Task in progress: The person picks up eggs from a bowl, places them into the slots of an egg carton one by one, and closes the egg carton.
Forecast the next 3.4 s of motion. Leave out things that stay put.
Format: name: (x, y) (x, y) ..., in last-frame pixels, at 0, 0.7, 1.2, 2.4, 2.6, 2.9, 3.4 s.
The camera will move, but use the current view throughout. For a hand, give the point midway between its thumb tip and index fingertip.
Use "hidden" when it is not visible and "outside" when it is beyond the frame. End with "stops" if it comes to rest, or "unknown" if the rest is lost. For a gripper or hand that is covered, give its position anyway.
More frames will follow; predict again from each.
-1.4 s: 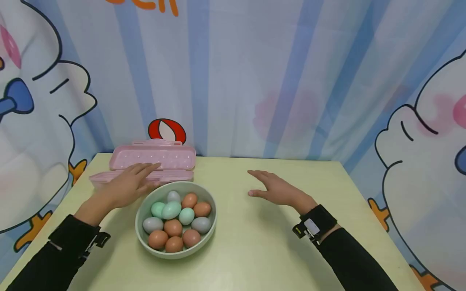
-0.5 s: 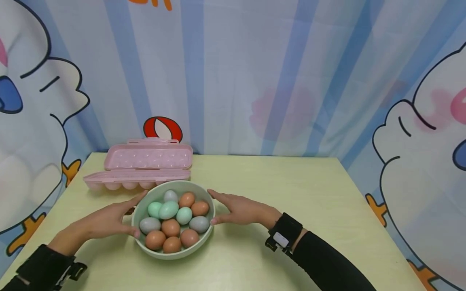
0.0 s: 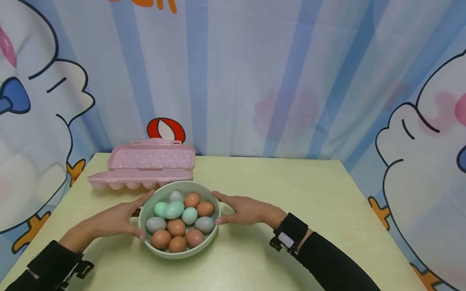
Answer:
pale green bowl: (179, 220) (207, 213) (225, 207) (247, 194) (250, 192) (258, 187) (266, 181)
mint green egg: (174, 209) (201, 203) (218, 198) (239, 186) (241, 185) (249, 179) (257, 174)
mint green egg: (189, 215) (215, 208) (231, 203) (251, 192) (254, 190) (260, 184) (269, 180)
brown egg: (192, 200) (216, 195) (230, 190) (250, 180) (251, 178) (259, 173) (266, 168)
left hand: (158, 206) (188, 199) (201, 196) (224, 186) (228, 184) (236, 179) (244, 173)
right hand: (215, 201) (239, 195) (252, 195) (269, 187) (271, 185) (277, 180) (285, 175)

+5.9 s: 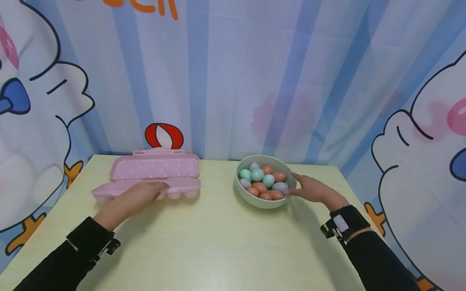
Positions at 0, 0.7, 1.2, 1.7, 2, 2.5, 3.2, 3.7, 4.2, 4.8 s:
pink plastic egg carton: hidden (172, 186) (176, 187) (178, 188) (183, 187) (185, 188) (185, 189) (177, 196) (169, 204) (171, 205)

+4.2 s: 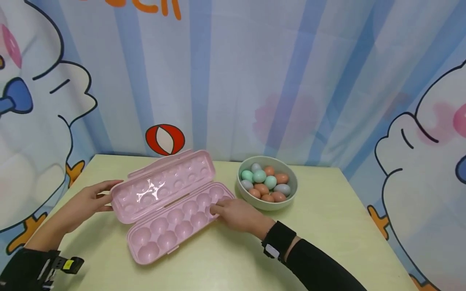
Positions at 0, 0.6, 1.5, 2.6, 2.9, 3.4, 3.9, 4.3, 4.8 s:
pink plastic egg carton: (170, 205) (173, 205) (190, 204) (195, 205) (196, 206) (199, 208) stops
left hand: (130, 183) (132, 196) (155, 199) (172, 168) (174, 171) (183, 172) stops
right hand: (217, 212) (217, 197) (219, 231) (229, 224) (230, 224) (229, 223) (230, 219) (239, 189) (252, 173)

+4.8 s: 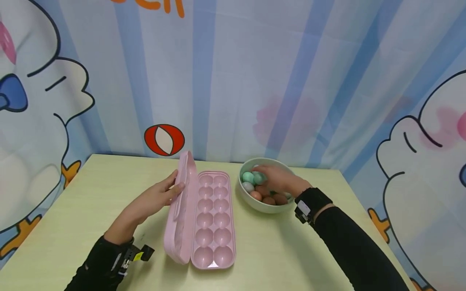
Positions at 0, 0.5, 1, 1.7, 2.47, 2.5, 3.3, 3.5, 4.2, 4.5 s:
mint green egg: (259, 179) (260, 179) (257, 179) (246, 170) (215, 168) (214, 169) (205, 179) (205, 179) hidden hidden
right hand: (253, 175) (258, 174) (256, 176) (244, 167) (216, 165) (215, 166) (208, 174) (208, 175) (205, 179) (206, 179)

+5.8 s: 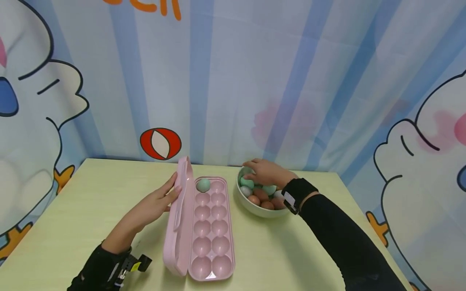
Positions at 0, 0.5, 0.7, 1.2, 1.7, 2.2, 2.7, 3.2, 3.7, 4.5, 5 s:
mint green egg: (269, 189) (269, 189) (268, 188) (266, 183) (254, 171) (238, 167) (223, 173) (216, 181) (215, 185) stops
right hand: (242, 169) (260, 185) (262, 185) (262, 181) (251, 169) (235, 165) (222, 169) (217, 175) (217, 181) stops

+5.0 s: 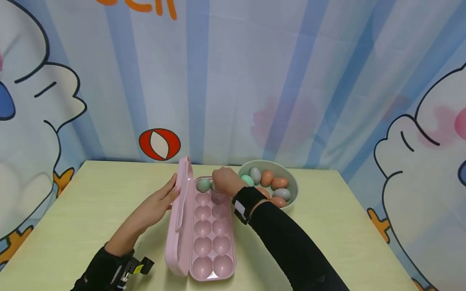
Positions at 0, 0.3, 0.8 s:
right hand: (219, 181) (217, 173) (224, 172)

